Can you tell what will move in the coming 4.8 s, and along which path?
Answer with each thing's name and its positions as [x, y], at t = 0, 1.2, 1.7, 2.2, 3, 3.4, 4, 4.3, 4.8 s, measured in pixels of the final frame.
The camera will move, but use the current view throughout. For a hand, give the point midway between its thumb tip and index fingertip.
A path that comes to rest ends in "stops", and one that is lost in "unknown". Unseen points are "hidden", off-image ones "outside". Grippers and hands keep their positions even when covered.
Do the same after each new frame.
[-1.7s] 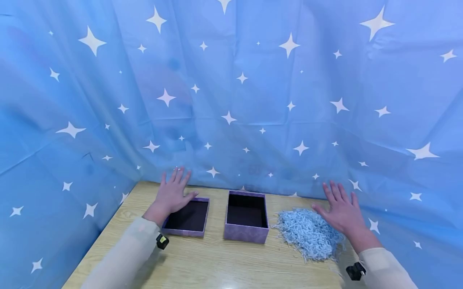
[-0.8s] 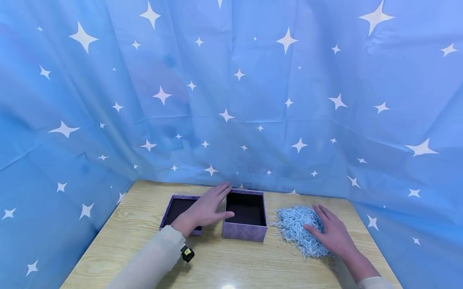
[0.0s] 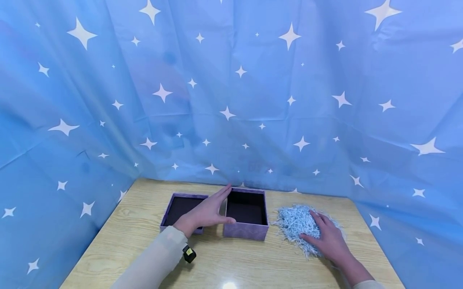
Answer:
light blue shredded paper: [304, 228] [304, 224] [304, 224] [303, 229] [304, 227] [305, 216] [301, 203] [298, 198] [285, 193]
right hand: [314, 222] [323, 215] [322, 213] [318, 224] [322, 220] [326, 209] [323, 196] [319, 190] [307, 185]

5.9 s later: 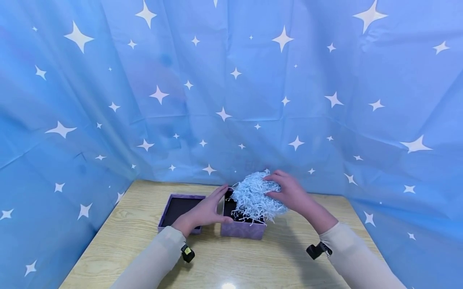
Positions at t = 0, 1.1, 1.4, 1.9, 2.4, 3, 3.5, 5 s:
light blue shredded paper: [257, 197] [243, 205] [240, 207] [238, 207] [242, 207] [242, 207] [237, 207] [243, 208]
right hand: [272, 188] [250, 202] [245, 205] [243, 206] [251, 205] [255, 210] [248, 214] [258, 188]

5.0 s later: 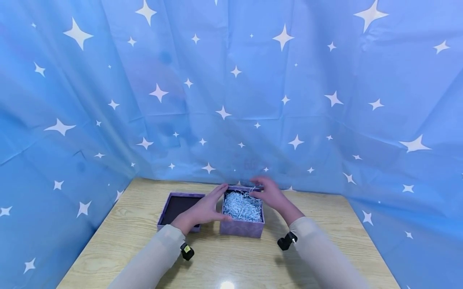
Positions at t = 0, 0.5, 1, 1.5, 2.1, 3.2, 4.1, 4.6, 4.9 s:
right hand: [258, 187] [259, 187] [250, 201] [245, 208] [251, 201] [271, 201] [269, 200] [256, 203] [250, 205]

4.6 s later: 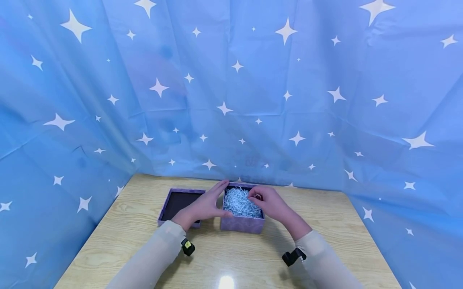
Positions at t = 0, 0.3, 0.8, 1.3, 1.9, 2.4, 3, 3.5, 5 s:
right hand: [257, 199] [251, 202] [246, 201] [245, 206] [242, 201] [244, 206] [239, 208] [241, 207] [248, 206]

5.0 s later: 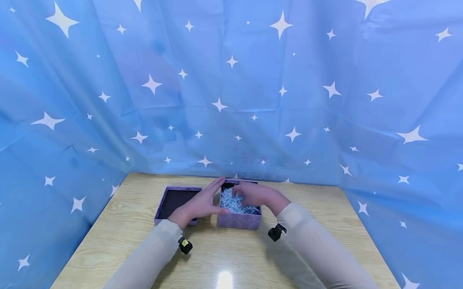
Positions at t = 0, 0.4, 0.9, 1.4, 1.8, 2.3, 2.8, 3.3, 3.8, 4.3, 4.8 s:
right hand: [245, 203] [243, 202] [235, 197] [233, 200] [234, 197] [236, 205] [238, 201] [234, 209] [237, 205] [240, 202] [238, 196]

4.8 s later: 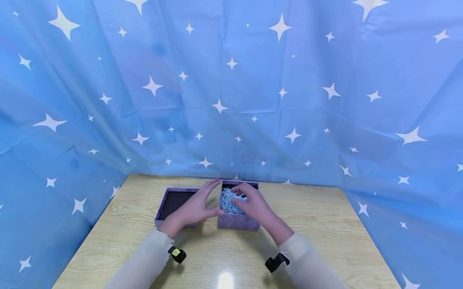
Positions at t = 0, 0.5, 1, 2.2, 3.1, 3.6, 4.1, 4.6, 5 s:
purple box lid with black interior: [179, 206] [179, 206] [180, 207] [179, 207] [177, 196] [185, 190] [208, 192] [229, 196] [240, 201]
left hand: [229, 195] [200, 195] [177, 205] [176, 211] [170, 201] [178, 195] [200, 198] [219, 202] [229, 206]
right hand: [238, 197] [208, 211] [201, 220] [201, 213] [202, 202] [211, 198] [234, 200] [256, 207] [268, 212]

